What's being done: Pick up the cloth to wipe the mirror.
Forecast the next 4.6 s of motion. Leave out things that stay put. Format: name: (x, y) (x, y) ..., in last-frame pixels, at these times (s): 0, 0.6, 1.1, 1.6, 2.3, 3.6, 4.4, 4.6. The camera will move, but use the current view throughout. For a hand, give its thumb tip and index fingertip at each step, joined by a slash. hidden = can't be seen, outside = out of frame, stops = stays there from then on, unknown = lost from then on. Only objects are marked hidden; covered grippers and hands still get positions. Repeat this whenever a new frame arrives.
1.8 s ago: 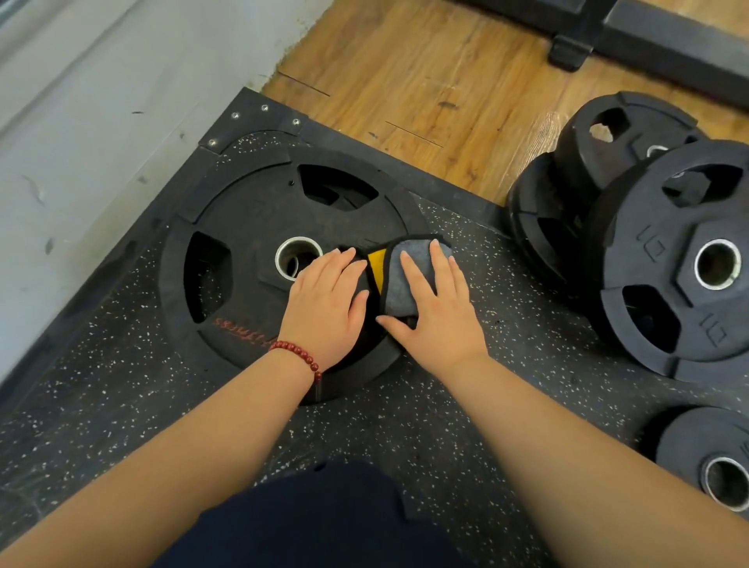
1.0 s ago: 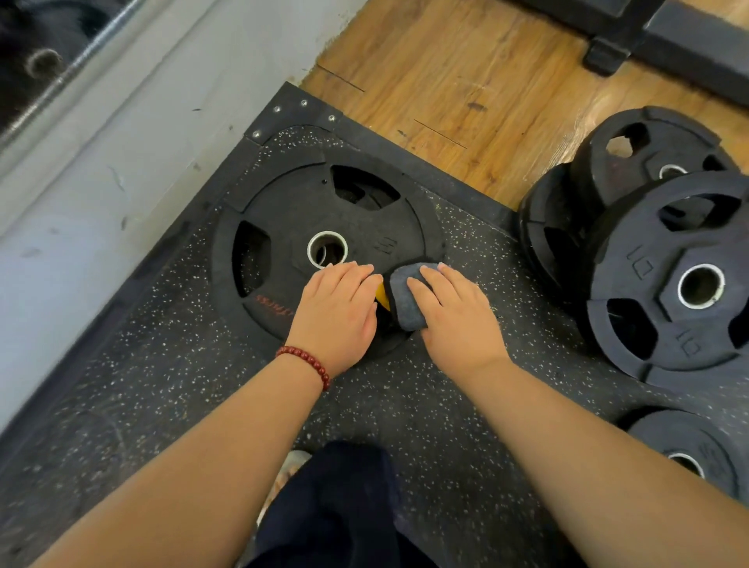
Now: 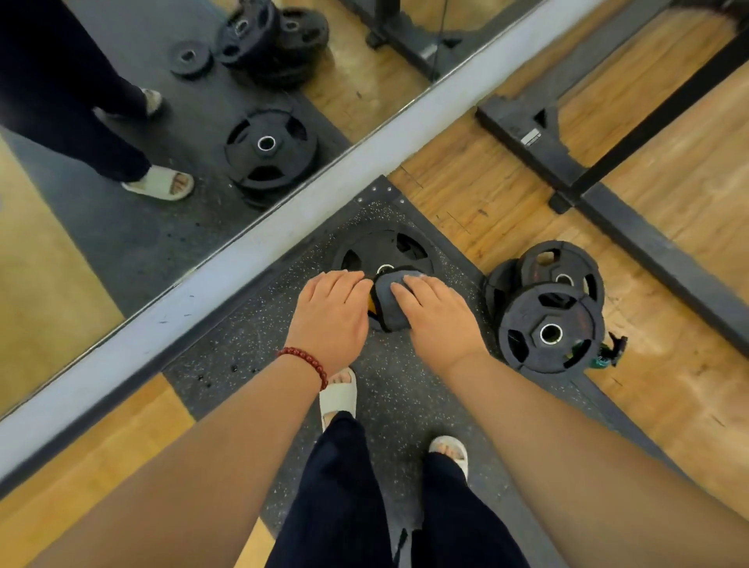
gray and yellow cloth with black trim: (393, 296) (337, 441) outside outside outside hidden hidden hidden
left hand: (360, 309)/(362, 289) (286, 515)/(278, 475) outside outside outside unknown
right hand: (419, 329)/(404, 286) (396, 467)/(352, 435) outside outside outside unknown

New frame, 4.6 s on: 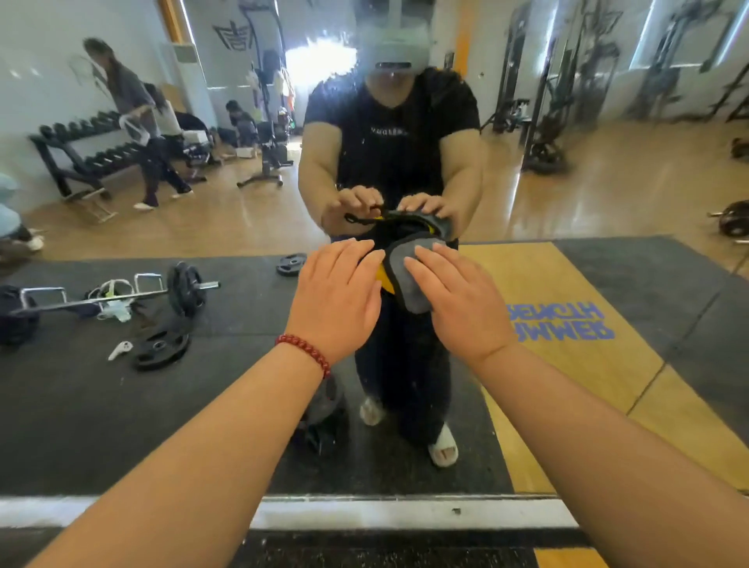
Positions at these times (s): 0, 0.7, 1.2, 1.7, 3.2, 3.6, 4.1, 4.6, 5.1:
gray and yellow cloth with black trim: (408, 269) outside outside outside outside outside hidden hidden hidden
left hand: (372, 280)/(373, 255) outside outside outside outside unknown
right hand: (435, 286)/(413, 259) outside outside outside outside unknown

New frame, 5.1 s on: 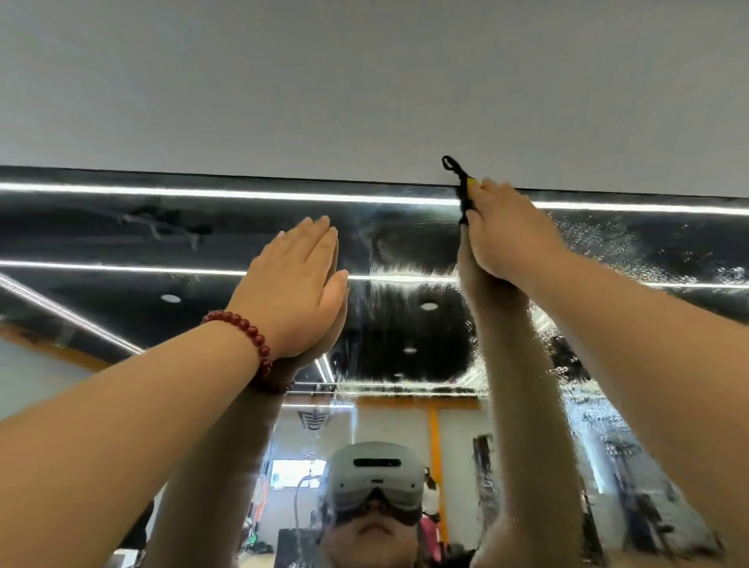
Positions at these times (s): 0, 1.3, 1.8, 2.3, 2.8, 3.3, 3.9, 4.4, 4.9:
gray and yellow cloth with black trim: (467, 193) (379, 302) (356, 342) (402, 377) (368, 354) (366, 360) (358, 407) (354, 491) (346, 541)
left hand: (343, 266)/(334, 220) (320, 316)/(314, 262) (307, 340)/(306, 287) (310, 387)/(305, 317) (314, 389)/(306, 317) (316, 458)/(315, 368) (333, 521)/(321, 408) outside/(311, 483) outside/(297, 539)
right hand: (472, 208)/(467, 194) (404, 312)/(369, 287) (375, 377)/(357, 327) (383, 364)/(371, 369) (369, 343)/(357, 317) (375, 363)/(362, 321) (372, 407)/(351, 355) (378, 505)/(349, 443) (369, 550)/(340, 473)

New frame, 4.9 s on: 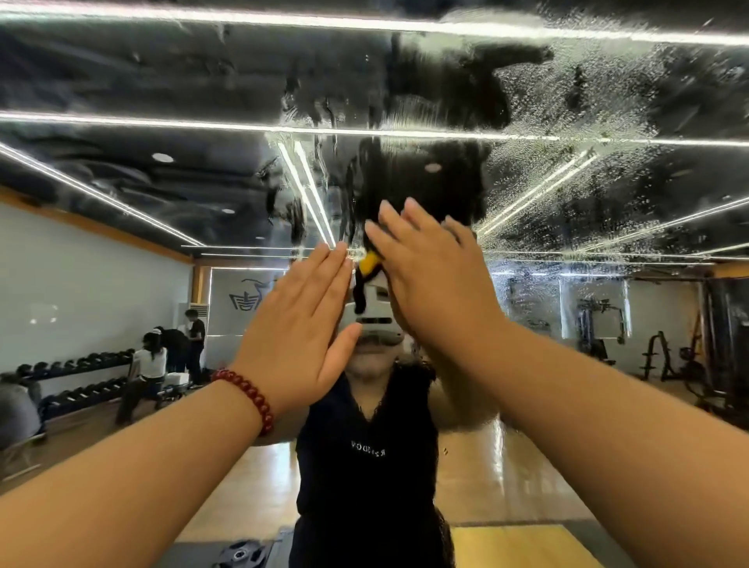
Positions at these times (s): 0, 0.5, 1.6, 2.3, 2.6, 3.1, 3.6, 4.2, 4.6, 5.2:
gray and yellow cloth with black trim: (374, 262) (382, 334) (373, 346) (410, 483) (392, 420) (388, 445) (393, 519) outside outside outside
left hand: (361, 314)/(343, 258) (367, 345)/(347, 285) (360, 439)/(343, 362) (365, 488)/(345, 405) (360, 523)/(342, 433) (365, 559)/(344, 463) outside/(348, 526) outside outside outside
right hand: (390, 266)/(369, 224) (399, 341)/(380, 298) (388, 358)/(368, 311) (396, 519)/(367, 468) (402, 441)/(382, 390) (402, 462)/(382, 411) (411, 532)/(386, 479) outside outside/(413, 558) outside

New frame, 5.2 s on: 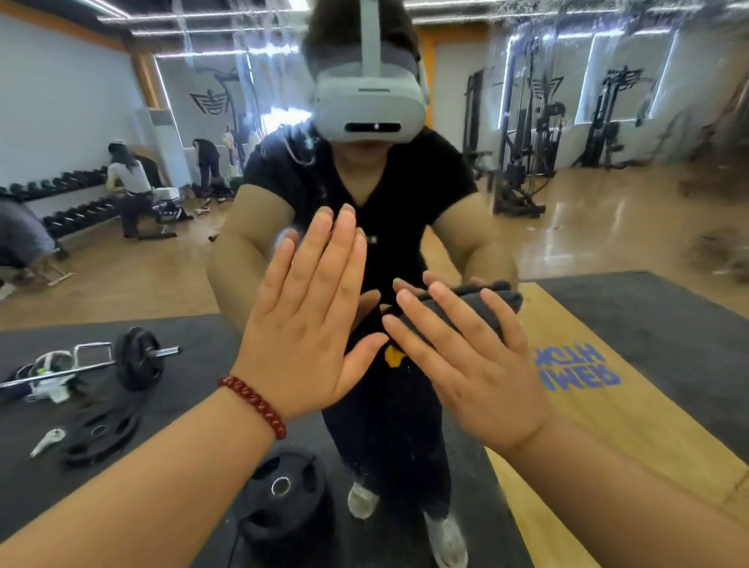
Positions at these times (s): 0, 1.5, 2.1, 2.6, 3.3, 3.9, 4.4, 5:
gray and yellow cloth with black trim: (451, 317) (435, 423) (447, 433) (445, 465) (434, 544) outside outside outside
left hand: (385, 313)/(356, 225) (376, 465)/(367, 399) (394, 493)/(376, 434) (401, 525)/(386, 472) outside/(380, 524) outside/(393, 545) outside/(395, 558) outside
right hand: (430, 337)/(397, 298) (421, 444)/(388, 414) (431, 453)/(406, 424) (429, 482)/(406, 456) (430, 561)/(403, 539) outside outside outside

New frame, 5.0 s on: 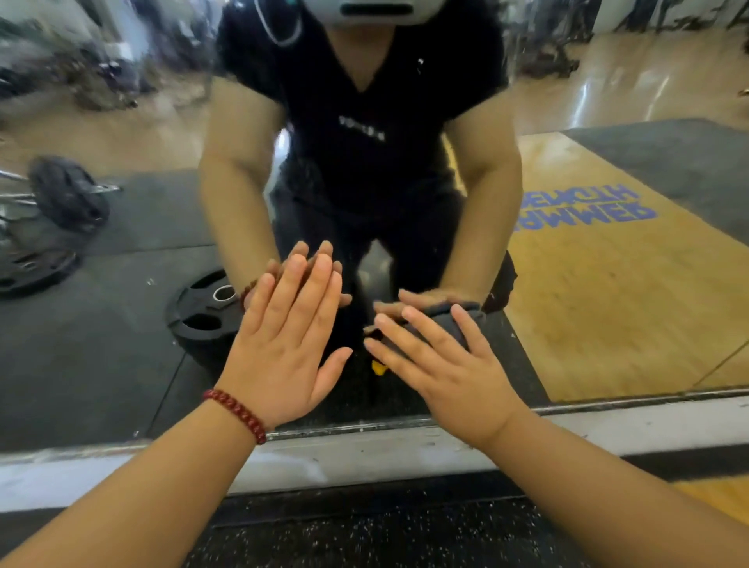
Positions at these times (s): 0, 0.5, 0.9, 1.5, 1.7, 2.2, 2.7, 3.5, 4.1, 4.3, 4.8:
gray and yellow cloth with black trim: (428, 330) (430, 356) (432, 369) (489, 351) (498, 271) (514, 277) (555, 298) (552, 279) (533, 243) (570, 289) (580, 278)
left hand: (351, 337)/(336, 262) (357, 358)/(343, 296) (365, 365)/(346, 303) (407, 334)/(397, 272) (406, 336)/(397, 273) (391, 318)/(385, 245) (440, 300)/(425, 228) (446, 304)/(439, 228) (433, 297)/(432, 217) (452, 306)/(468, 233) (443, 292)/(476, 248)
right hand: (423, 355)/(375, 327) (423, 374)/(379, 350) (430, 388)/(386, 366) (488, 366)/(443, 339) (486, 283)/(454, 246) (503, 294)/(469, 253) (552, 312)/(508, 277) (538, 294)/(501, 255) (515, 267)/(484, 225) (563, 306)/(519, 271) (569, 292)/(537, 249)

